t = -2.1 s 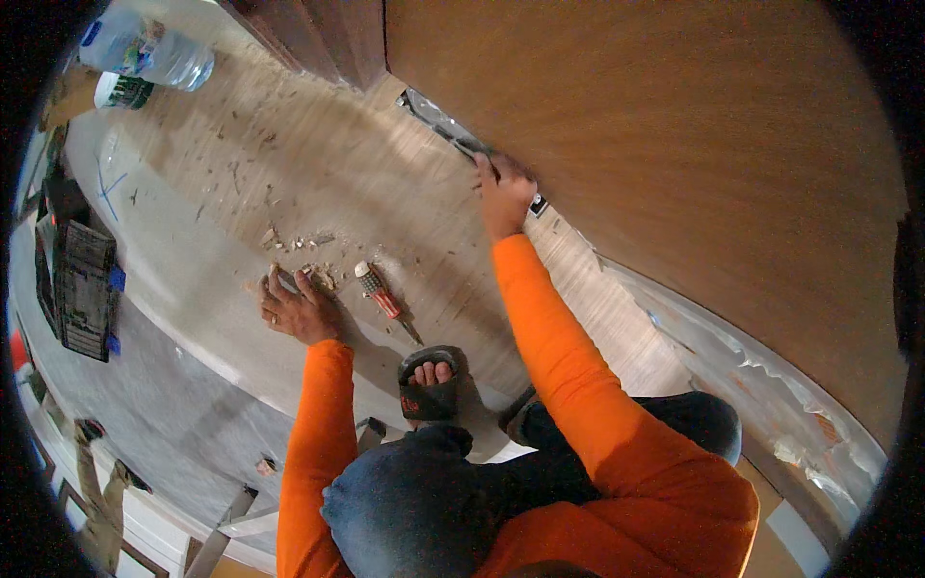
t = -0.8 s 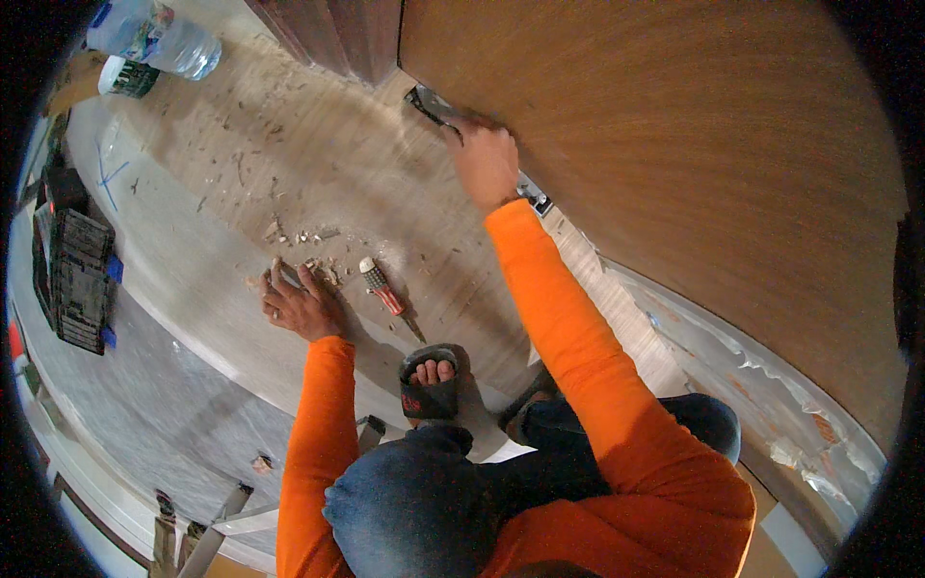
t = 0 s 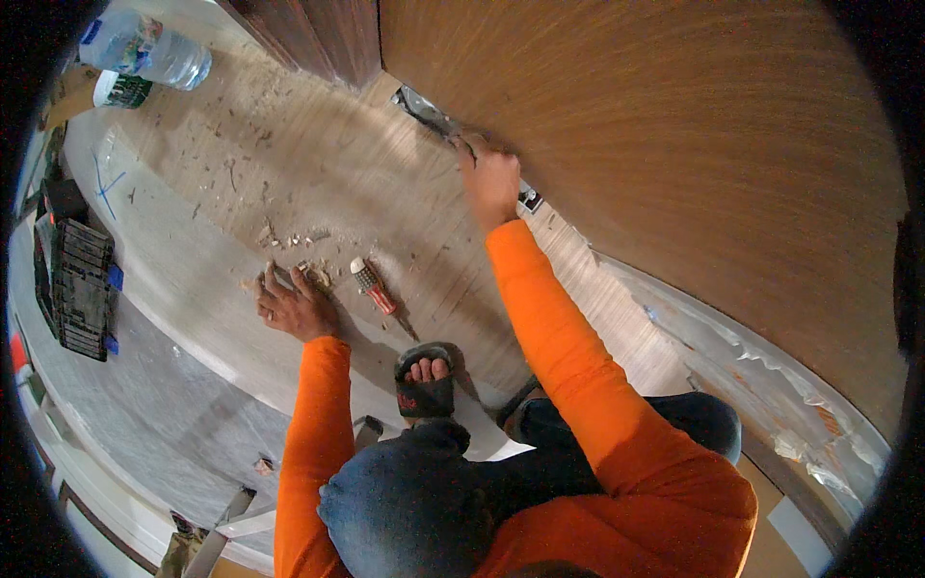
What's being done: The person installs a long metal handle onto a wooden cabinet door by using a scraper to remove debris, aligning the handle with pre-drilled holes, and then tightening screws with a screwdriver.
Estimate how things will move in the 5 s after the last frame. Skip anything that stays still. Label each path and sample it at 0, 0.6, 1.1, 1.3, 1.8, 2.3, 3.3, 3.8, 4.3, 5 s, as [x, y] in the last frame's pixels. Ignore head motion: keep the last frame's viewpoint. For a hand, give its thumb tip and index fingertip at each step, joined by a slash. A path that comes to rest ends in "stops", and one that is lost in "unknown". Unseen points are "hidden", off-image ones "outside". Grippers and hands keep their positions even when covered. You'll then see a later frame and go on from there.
small dark-handled scraper knife: [465, 146] [479, 155] [446, 126] [433, 121] [483, 154] [445, 126] [440, 125] [482, 158] [445, 136] [472, 161]
right hand: [461, 142]/[466, 136] [476, 158]/[475, 148] [448, 130]/[456, 129] [439, 128]/[447, 125] [479, 155]/[477, 145] [446, 132]/[457, 130] [441, 133]/[450, 134] [480, 150]/[485, 141] [434, 140]/[444, 130] [467, 161]/[475, 153]

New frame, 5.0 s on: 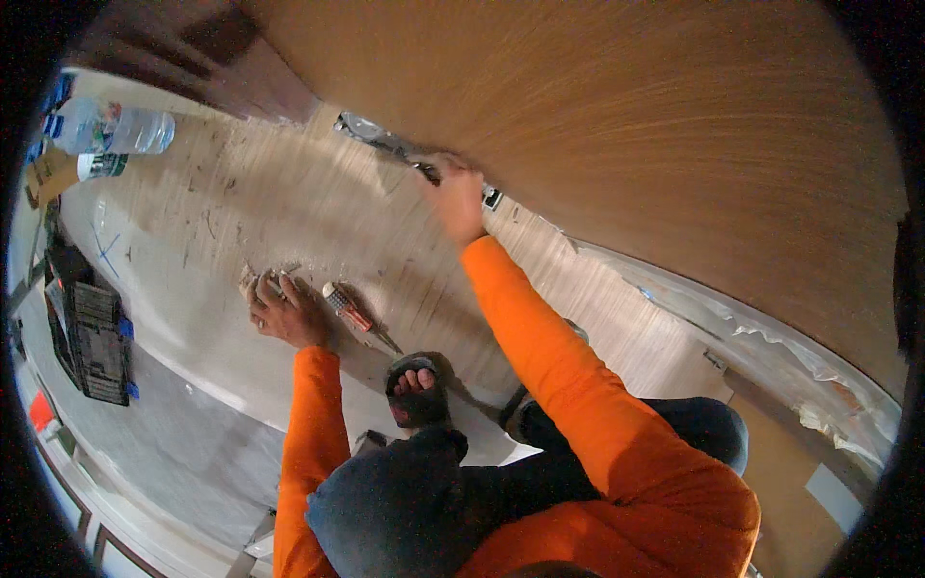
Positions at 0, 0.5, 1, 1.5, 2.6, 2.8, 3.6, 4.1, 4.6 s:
small dark-handled scraper knife: [425, 171] [401, 173] [412, 154] [379, 140] [441, 166] [446, 172] [396, 139] hidden hidden
left hand: [286, 278]/[267, 275] [290, 281]/[271, 276] [296, 278]/[277, 273] [294, 276]/[273, 271] [295, 273]/[276, 270] [292, 276]/[271, 272] [298, 272]/[275, 269] [304, 266]/[284, 258] [283, 274]/[262, 274]
right hand: [420, 172]/[427, 162] [394, 168]/[396, 157] [399, 148]/[409, 138] [381, 148]/[391, 140] [425, 167]/[433, 160] [436, 171]/[445, 168] [387, 141]/[392, 128] [392, 148]/[402, 139] [354, 161]/[355, 154]

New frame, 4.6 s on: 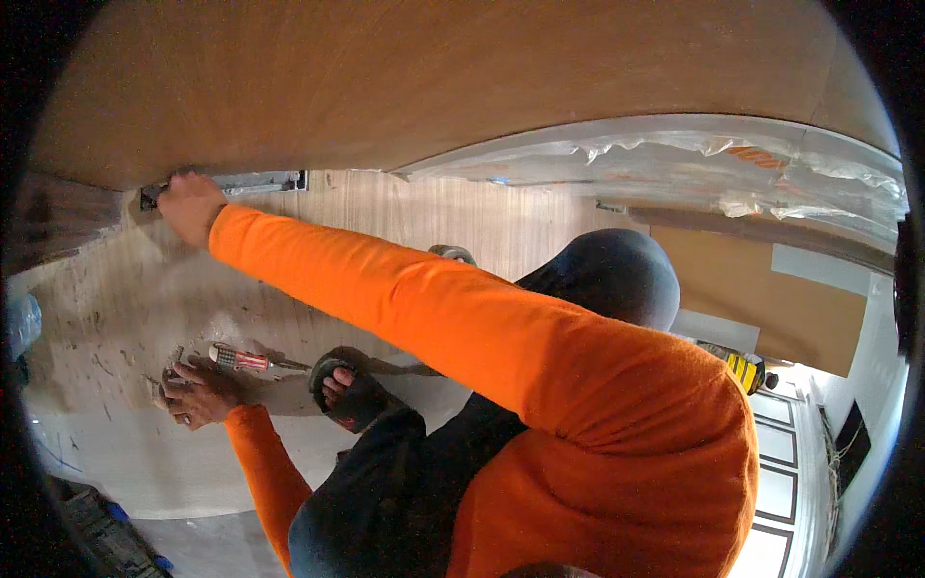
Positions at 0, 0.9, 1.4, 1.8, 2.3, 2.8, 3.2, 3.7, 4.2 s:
small dark-handled scraper knife: hidden [214, 177] [194, 183] [252, 179] [195, 184] [202, 174] [207, 173] [209, 177] [236, 171]
right hand: [178, 218]/[177, 212] [208, 183]/[211, 170] [198, 192]/[204, 179] [239, 181]/[242, 170] [197, 190]/[198, 179] [202, 179]/[200, 165] [202, 177]/[205, 165] [211, 187]/[219, 174] [231, 175]/[238, 164]

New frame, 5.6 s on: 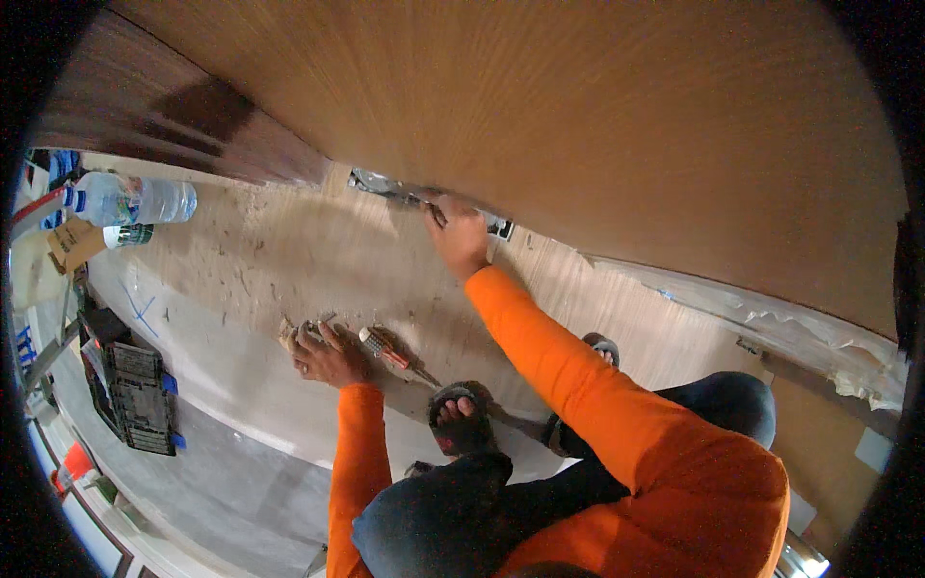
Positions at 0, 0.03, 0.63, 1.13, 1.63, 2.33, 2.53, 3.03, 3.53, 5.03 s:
small dark-handled scraper knife: [434, 211] [432, 210] [417, 208] [456, 227] [410, 209] [458, 224] [439, 215] [423, 209] [524, 245] [509, 224]
right hand: [425, 211]/[429, 200] [425, 212]/[429, 201] [412, 208]/[409, 195] [449, 221]/[450, 213] [406, 207]/[406, 196] [446, 216]/[447, 208] [427, 212]/[428, 199] [412, 211]/[418, 199] [516, 240]/[519, 233] [500, 225]/[509, 219]

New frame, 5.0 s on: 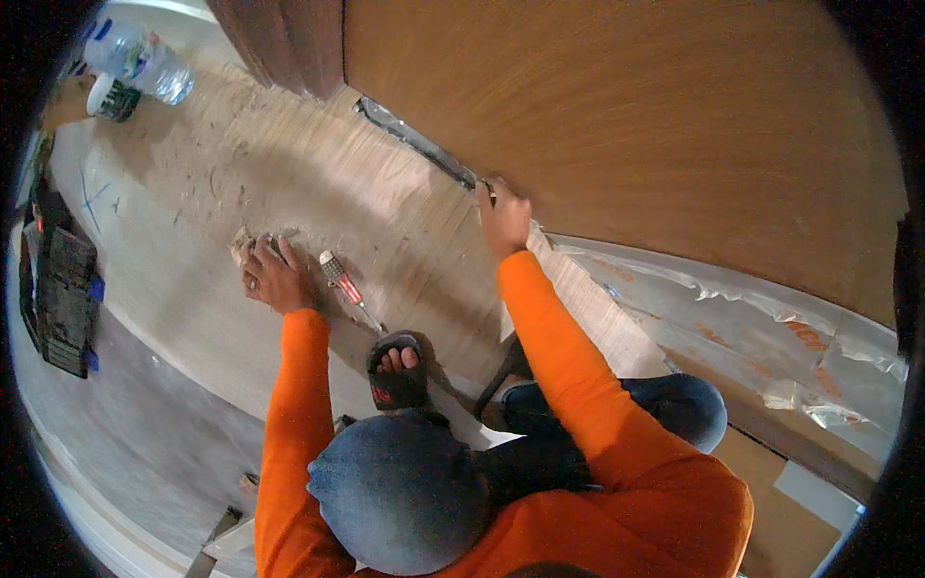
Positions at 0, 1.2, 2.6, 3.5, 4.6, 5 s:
small dark-handled scraper knife: [488, 191] [485, 161] [497, 195] [505, 211] [481, 190] [471, 182]
left hand: [286, 246]/[268, 241] [290, 233]/[269, 234] [291, 238]/[269, 235] [498, 239]/[500, 203] [454, 196]/[452, 185] [466, 186]/[463, 173]
right hand: [481, 188]/[488, 187] [475, 164]/[481, 163] [488, 195]/[484, 191] [496, 207]/[499, 199] [471, 181]/[474, 183] [475, 189]/[467, 172]

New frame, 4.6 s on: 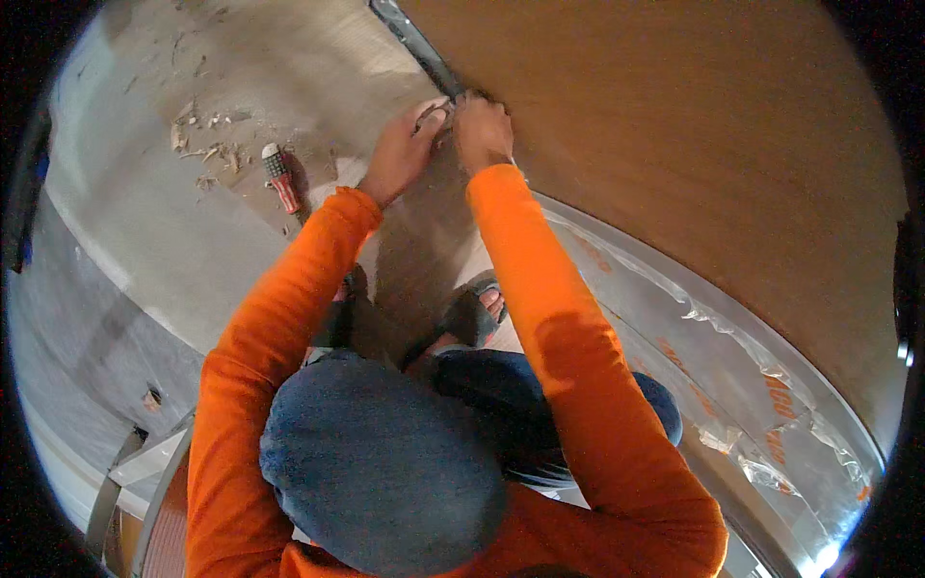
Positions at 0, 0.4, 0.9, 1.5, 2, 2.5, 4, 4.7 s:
small dark-handled scraper knife: [464, 120] [456, 109] hidden hidden hidden hidden [463, 146] [491, 111]
left hand: [433, 116]/[434, 105] [450, 109]/[450, 96] [470, 156]/[464, 146] [412, 102]/[419, 100] [446, 106]/[447, 96] [474, 154]/[478, 128] [466, 160]/[464, 124] [425, 95]/[431, 76]
right hand: [456, 108]/[459, 112] [458, 117]/[455, 98] [473, 140]/[463, 140] [456, 109]/[465, 112] [460, 117]/[461, 113] [471, 145]/[472, 133] [464, 140]/[461, 133] [477, 103]/[479, 100]

